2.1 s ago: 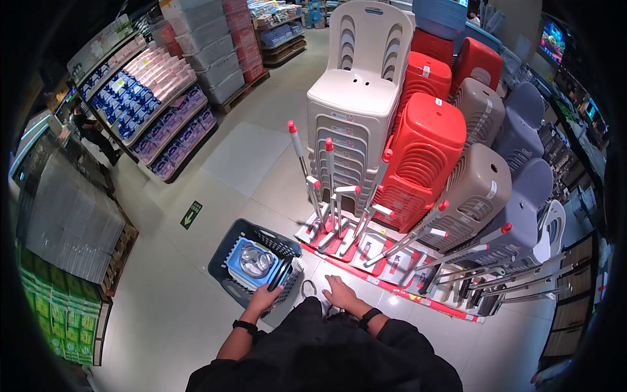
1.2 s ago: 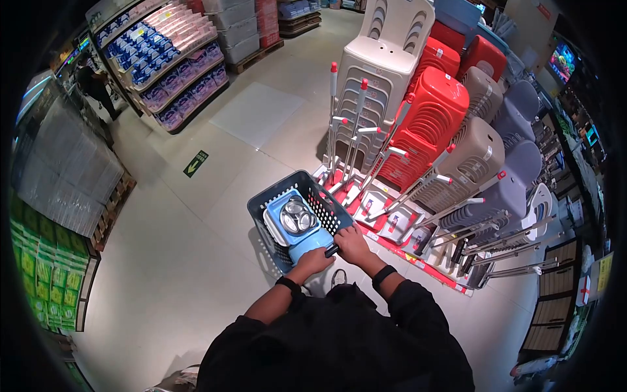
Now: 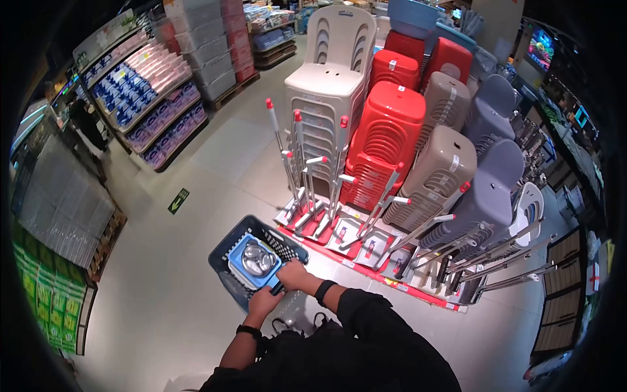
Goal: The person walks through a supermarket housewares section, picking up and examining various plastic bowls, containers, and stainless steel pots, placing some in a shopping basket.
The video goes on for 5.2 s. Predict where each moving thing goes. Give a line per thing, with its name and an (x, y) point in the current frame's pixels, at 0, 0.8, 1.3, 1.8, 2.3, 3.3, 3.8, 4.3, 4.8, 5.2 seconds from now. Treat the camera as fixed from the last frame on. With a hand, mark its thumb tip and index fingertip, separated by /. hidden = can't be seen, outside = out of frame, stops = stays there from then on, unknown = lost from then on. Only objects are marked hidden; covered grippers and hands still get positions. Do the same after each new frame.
dark wheeled shopping basket: (257, 262) (234, 252) (226, 238) (223, 213) (220, 195) (215, 176) (218, 166) (228, 147) (235, 130) (239, 122)
left hand: (283, 295)/(272, 294) (264, 284)/(255, 283) (250, 270)/(243, 267) (236, 247)/(230, 246) (222, 231)/(217, 231) (215, 206)/(213, 205) (212, 193)/(211, 192) (213, 174)/(213, 173) (220, 154)/(221, 154) (232, 142)/(233, 143)
right hand: (286, 283)/(286, 280) (271, 271)/(272, 268) (259, 260)/(262, 258) (244, 243)/(246, 238) (230, 228)/(233, 226) (223, 207)/(228, 206) (220, 195)/(227, 195) (218, 175)/(223, 175) (227, 155)/(232, 155) (241, 142)/(245, 143)

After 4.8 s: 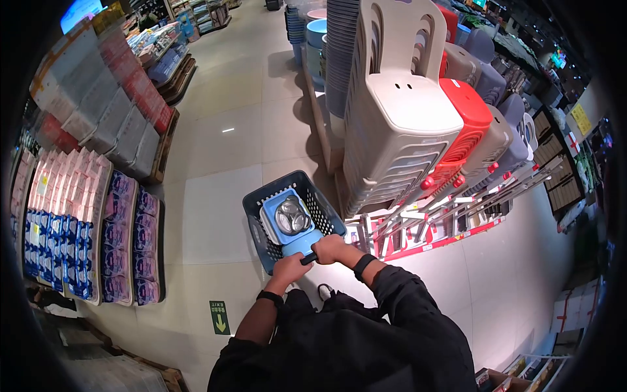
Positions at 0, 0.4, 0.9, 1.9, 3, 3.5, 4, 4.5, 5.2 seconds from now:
dark wheeled shopping basket: (292, 220) (267, 198) (255, 178) (253, 125) (246, 97) (254, 86) (251, 73) (253, 61) (263, 59)
left hand: (312, 266)/(302, 262) (307, 239)/(299, 235) (294, 221)/(286, 218) (261, 173)/(255, 173) (244, 141)/(242, 139) (240, 130)/(237, 128) (243, 114)/(241, 113) (247, 93)/(246, 93) (240, 75)/(236, 75)
right hand: (319, 258)/(320, 253) (314, 228)/(316, 225) (302, 212)/(303, 211) (269, 170)/(271, 169) (252, 139)/(256, 139) (247, 127)/(250, 127) (251, 111)/(254, 111) (267, 103)/(276, 93) (291, 160)/(292, 168)

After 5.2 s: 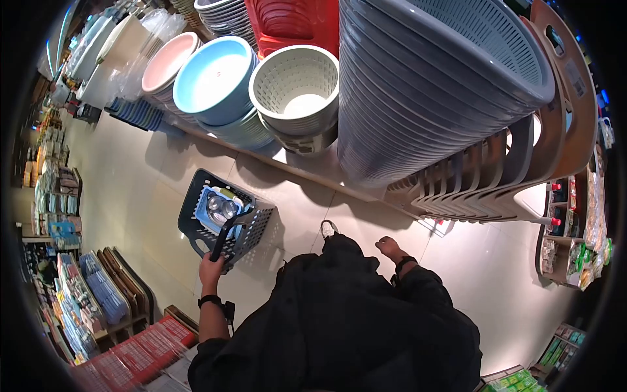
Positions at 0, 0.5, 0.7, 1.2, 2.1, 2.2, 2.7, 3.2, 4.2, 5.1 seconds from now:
dark wheeled shopping basket: (224, 218) (211, 206) (206, 205) (177, 181) stops
left hand: (223, 255)/(216, 257) (206, 238)/(202, 242) (207, 237)/(202, 237) (232, 154)/(243, 151) (266, 111)/(275, 123) (266, 112)/(275, 124) (253, 85)/(267, 93) (261, 98)/(265, 93) (275, 89)/(277, 86) (279, 91)/(283, 73)
right hand: (375, 245)/(378, 245) (354, 230)/(374, 226) (336, 232)/(355, 229) (333, 157)/(341, 162) (337, 141)/(335, 148) (344, 145)/(334, 148) (339, 151)/(325, 150) (335, 146)/(324, 145) (326, 116)/(348, 115) (339, 128)/(357, 119)

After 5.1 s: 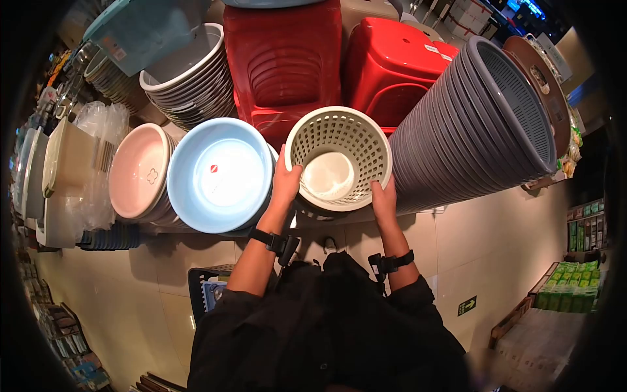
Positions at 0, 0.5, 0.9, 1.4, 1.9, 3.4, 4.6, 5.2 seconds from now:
dark wheeled shopping basket: (211, 290) (211, 290) (211, 290) (225, 306) (219, 300) (179, 289) stops
cream perforated wastebasket: (338, 160) (331, 163) (332, 165) (341, 179) stops
light blue plastic basin: (220, 175) (220, 175) (220, 175) (220, 175) (220, 181) (220, 177) (241, 179) (249, 178)
left hand: (298, 167)/(288, 145) (293, 166)/(287, 144) (292, 184)/(283, 167) (254, 301)/(247, 301) (237, 305)/(234, 308) (186, 216)/(175, 195) (193, 193)/(185, 179) (127, 212)/(128, 209)
right hand: (373, 182)/(380, 166) (378, 185)/(382, 171) (373, 185)/(383, 171) (266, 235)/(257, 209) (243, 228)/(248, 219) (283, 163)/(304, 143) (300, 156)/(312, 154) (178, 152)/(189, 138)

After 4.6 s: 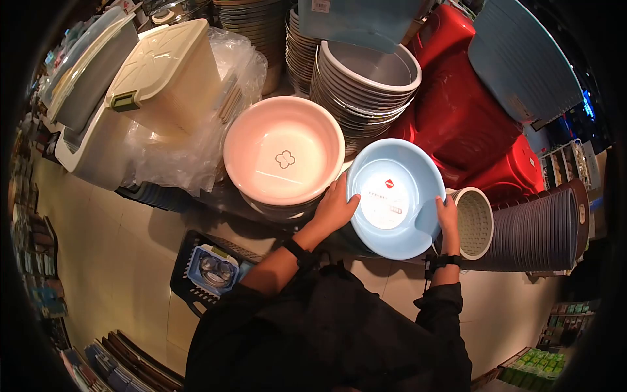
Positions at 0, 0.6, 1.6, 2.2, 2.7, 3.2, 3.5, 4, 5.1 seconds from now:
dark wheeled shopping basket: (213, 271) (213, 271) (213, 271) (213, 271) (213, 271) (213, 271) (224, 279) (219, 275) (202, 264)
pink plastic basin: (284, 151) (284, 151) (302, 146) (303, 141) (293, 151) (299, 160) stops
left hand: (356, 197)/(341, 176) (228, 180)/(221, 175) (243, 186)/(234, 168) (230, 163)/(250, 150) (255, 176)/(245, 168) (235, 259)/(225, 251) (251, 313)/(244, 312) (247, 327)/(237, 329) (225, 295)/(220, 301)
right hand: (438, 197)/(441, 197) (364, 151)/(373, 143) (376, 141)/(375, 147) (375, 149)/(372, 143) (352, 142)/(355, 135) (336, 161)/(344, 147) (304, 197)/(311, 177) (284, 214)/(296, 202) (284, 206)/(281, 179)

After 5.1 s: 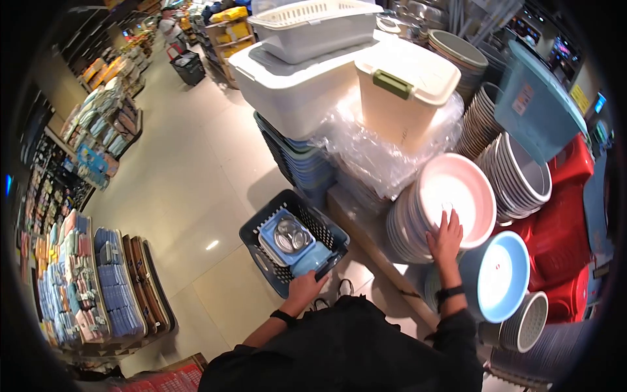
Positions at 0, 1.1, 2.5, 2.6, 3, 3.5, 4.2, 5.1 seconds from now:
dark wheeled shopping basket: (292, 241) (278, 234) (240, 207) (239, 205) (235, 202) (233, 197) (225, 183) (224, 166)
left hand: (329, 277)/(313, 280) (314, 255)/(302, 261) (259, 213)/(253, 218) (256, 212)/(252, 217) (245, 207)/(239, 214) (236, 209)/(228, 213) (223, 195)/(217, 197) (206, 177)/(203, 177)
right hand: (431, 234)/(445, 213) (318, 239)/(314, 234) (334, 263)/(340, 259) (357, 281)/(361, 281) (347, 303)/(350, 304) (297, 214)/(303, 205) (229, 187)/(227, 175) (246, 193)/(251, 182)

